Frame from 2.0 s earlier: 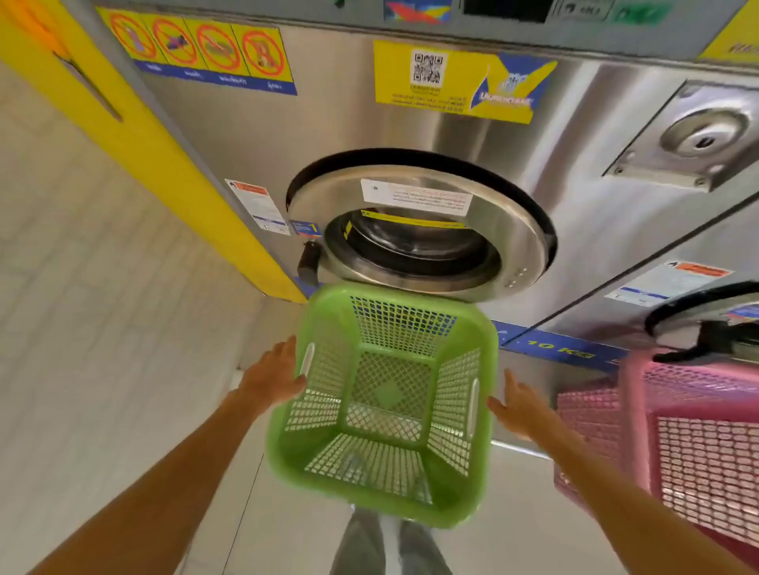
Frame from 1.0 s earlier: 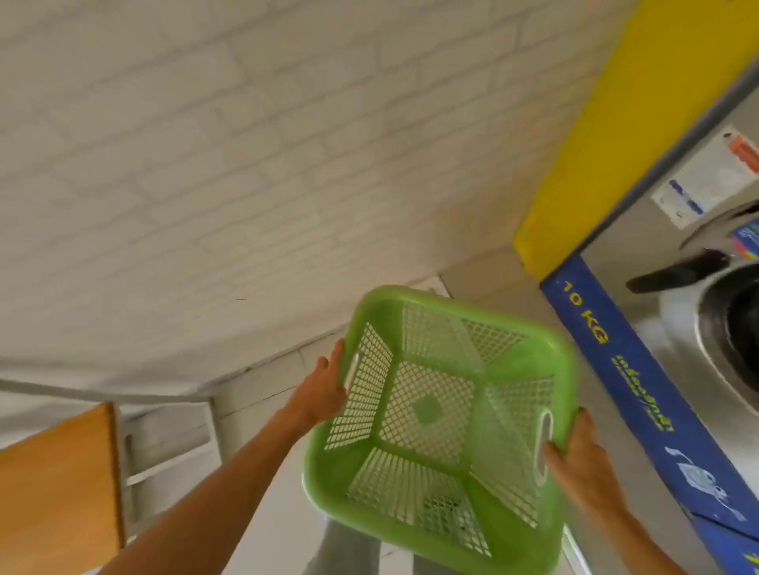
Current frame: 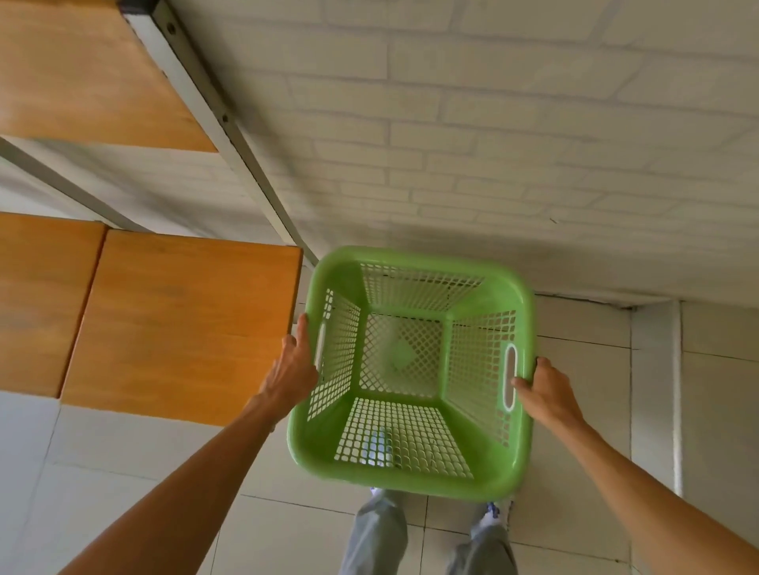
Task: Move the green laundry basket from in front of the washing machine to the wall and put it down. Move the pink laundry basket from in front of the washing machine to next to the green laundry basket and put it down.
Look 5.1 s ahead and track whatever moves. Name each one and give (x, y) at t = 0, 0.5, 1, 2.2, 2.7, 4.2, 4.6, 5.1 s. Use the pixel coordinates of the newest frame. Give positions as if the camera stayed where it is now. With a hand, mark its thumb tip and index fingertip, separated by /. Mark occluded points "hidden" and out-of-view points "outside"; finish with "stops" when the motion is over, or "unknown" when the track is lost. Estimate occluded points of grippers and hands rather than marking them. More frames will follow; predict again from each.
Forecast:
green laundry basket: (412, 369) (404, 354) stops
pink laundry basket: outside outside outside outside outside outside outside (651, 486)
left hand: (309, 371)/(303, 315) (309, 353)/(304, 306) (334, 384)/(319, 300) unknown
right hand: (517, 380)/(528, 376) (507, 372)/(515, 349) (603, 437)/(637, 412) unknown

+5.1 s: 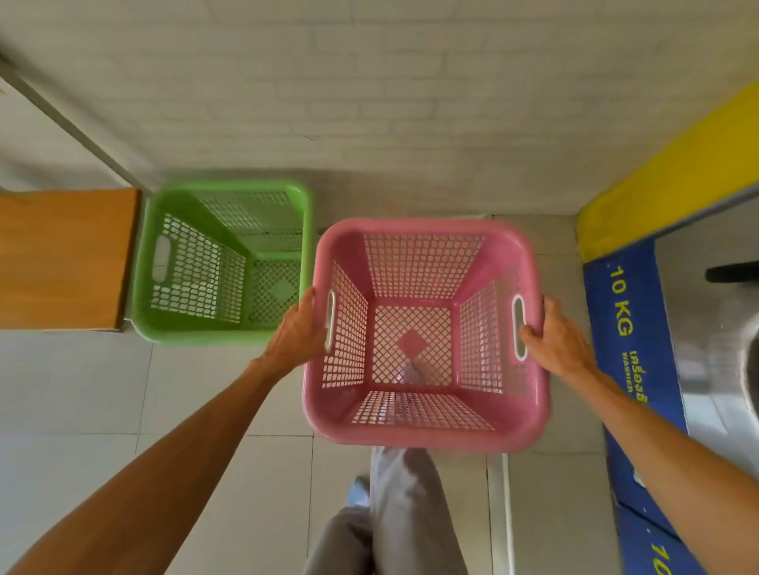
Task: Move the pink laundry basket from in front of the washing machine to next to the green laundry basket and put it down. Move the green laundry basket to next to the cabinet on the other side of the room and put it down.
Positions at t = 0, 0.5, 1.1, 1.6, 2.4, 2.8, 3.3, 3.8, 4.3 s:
green laundry basket: (225, 262) (225, 262) (225, 262) (225, 262) (237, 262) (173, 272) outside outside outside
pink laundry basket: (426, 334) (421, 273) (419, 259) (426, 258) (426, 258) (426, 258) (426, 258) hidden hidden
left hand: (318, 330)/(316, 295) (337, 275)/(331, 242) (340, 260)/(327, 231) (205, 260)/(188, 227) (149, 273)/(139, 240) (37, 296)/(20, 252) outside unknown
right hand: (525, 326)/(540, 307) (496, 269)/(504, 252) (487, 253)/(498, 233) (344, 239)/(358, 221) (296, 271)/(315, 246) (247, 250)/(275, 218) outside outside outside

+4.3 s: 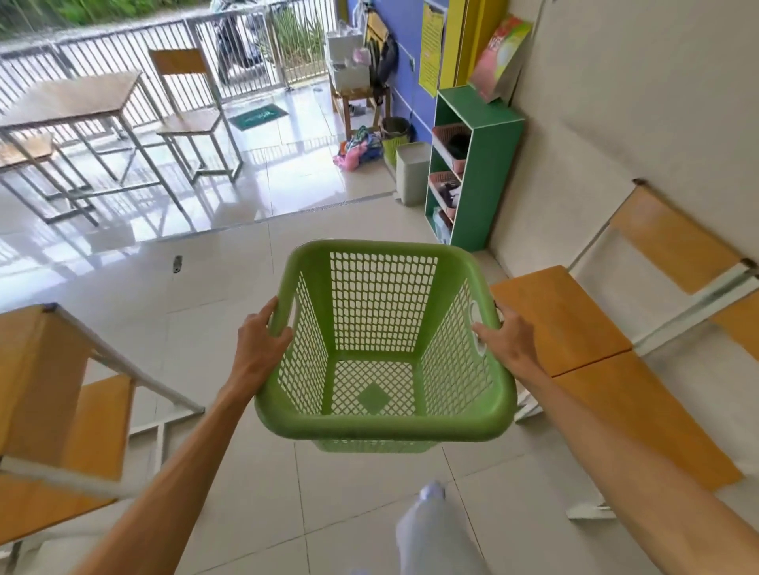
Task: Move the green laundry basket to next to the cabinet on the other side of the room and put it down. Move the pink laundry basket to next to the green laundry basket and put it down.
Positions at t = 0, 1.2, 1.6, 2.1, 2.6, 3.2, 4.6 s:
green laundry basket: (384, 346) (458, 165) (482, 183) (493, 208) (496, 228) (499, 228) hidden
left hand: (292, 328)/(280, 295) (414, 144)/(417, 132) (457, 149)/(463, 145) (468, 179)/(478, 176) (470, 204)/(480, 201) (482, 205)/(485, 202) (604, 222)/(645, 230)
right hand: (472, 323)/(485, 306) (517, 159)/(522, 172) (521, 208)/(525, 214) (513, 240)/(517, 243) (514, 259)/(515, 260) (514, 255)/(523, 260) (576, 279)/(576, 331)

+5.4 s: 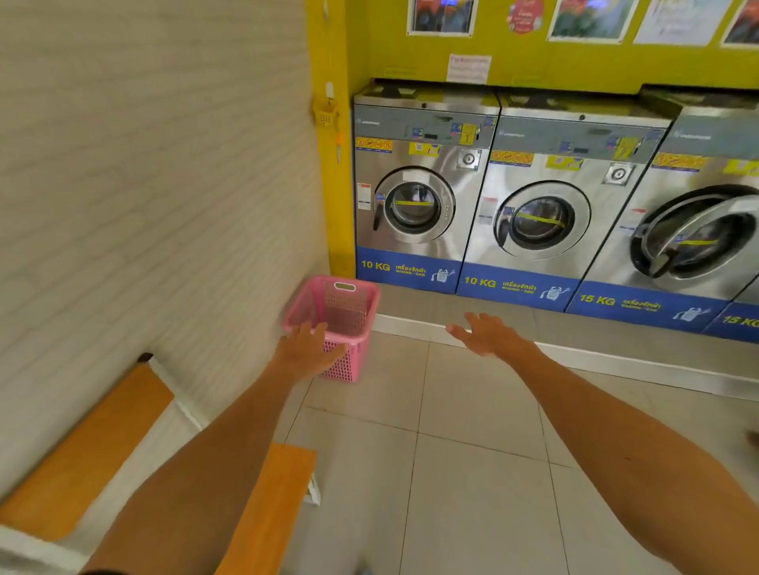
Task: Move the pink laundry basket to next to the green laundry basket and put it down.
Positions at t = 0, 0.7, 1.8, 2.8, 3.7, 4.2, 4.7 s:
pink laundry basket: (334, 326) (334, 326) (334, 326) (338, 326) (338, 325) (339, 359) (365, 462)
left hand: (348, 344)/(325, 326) (368, 258)/(349, 258) (323, 243)/(304, 252) (337, 302)/(318, 314) (333, 301)/(320, 314) (400, 301)/(395, 318) (478, 363)/(498, 392)
right hand: (449, 326)/(468, 316) (433, 244)/(444, 239) (356, 221)/(359, 227) (349, 272)/(336, 266) (319, 255)/(310, 256) (305, 258)/(286, 262) (313, 334)/(277, 346)

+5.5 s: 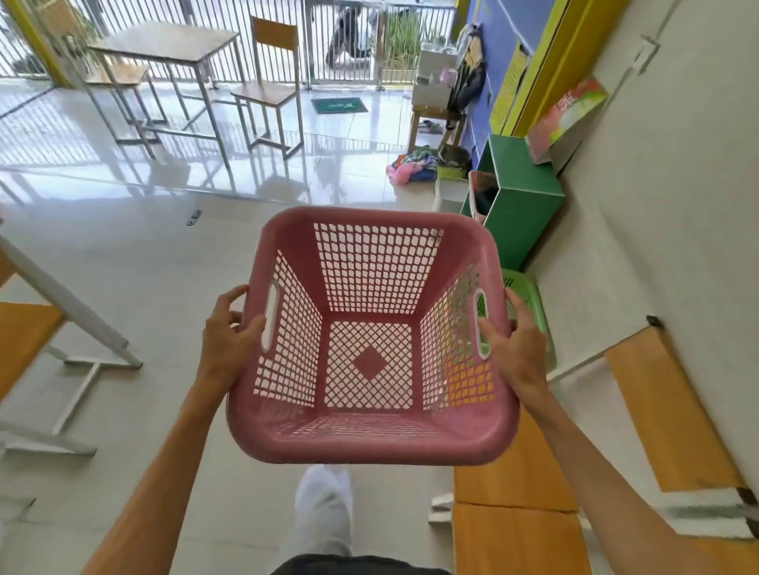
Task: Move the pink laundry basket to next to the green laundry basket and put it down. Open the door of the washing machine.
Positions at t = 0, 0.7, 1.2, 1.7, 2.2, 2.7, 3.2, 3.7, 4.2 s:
pink laundry basket: (374, 338) (476, 248) (521, 249) (514, 268) (492, 306) (486, 322) stops
left hand: (263, 314)/(249, 286) (425, 182)/(435, 161) (510, 177)/(528, 165) (520, 203)/(538, 197) (491, 247)/(509, 243) (485, 264)/(498, 261) (482, 256)/(492, 255) (517, 212)/(526, 213) (527, 212)/(559, 216)
right hand: (479, 318)/(505, 289) (548, 248)/(577, 248) (568, 265)/(596, 272) (540, 277)/(566, 286) (506, 321)/(526, 329) (487, 339)/(507, 345) (491, 331)/(506, 339) (525, 256)/(537, 280) (530, 267)/(546, 305)

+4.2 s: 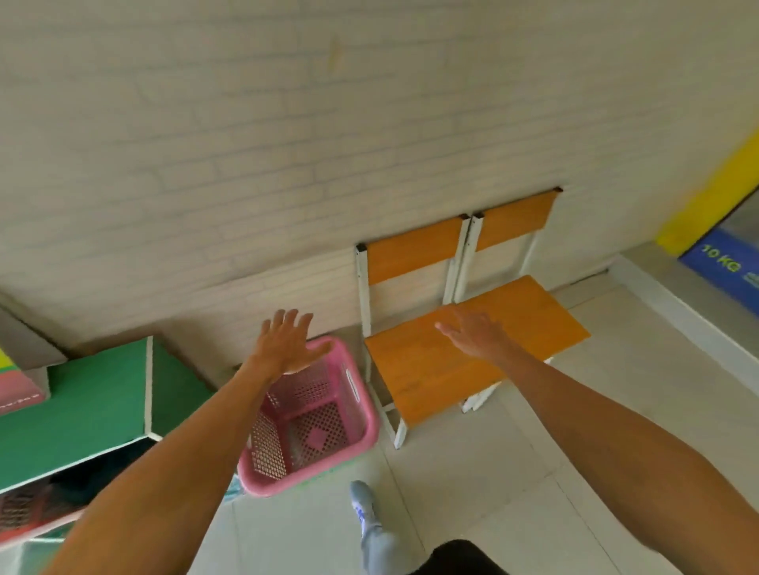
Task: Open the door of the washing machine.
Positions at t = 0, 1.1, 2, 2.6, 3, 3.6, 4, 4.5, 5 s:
left hand: (333, 345)/(310, 313) outside outside outside outside outside outside outside outside
right hand: (435, 322)/(450, 307) outside outside outside outside outside outside outside outside

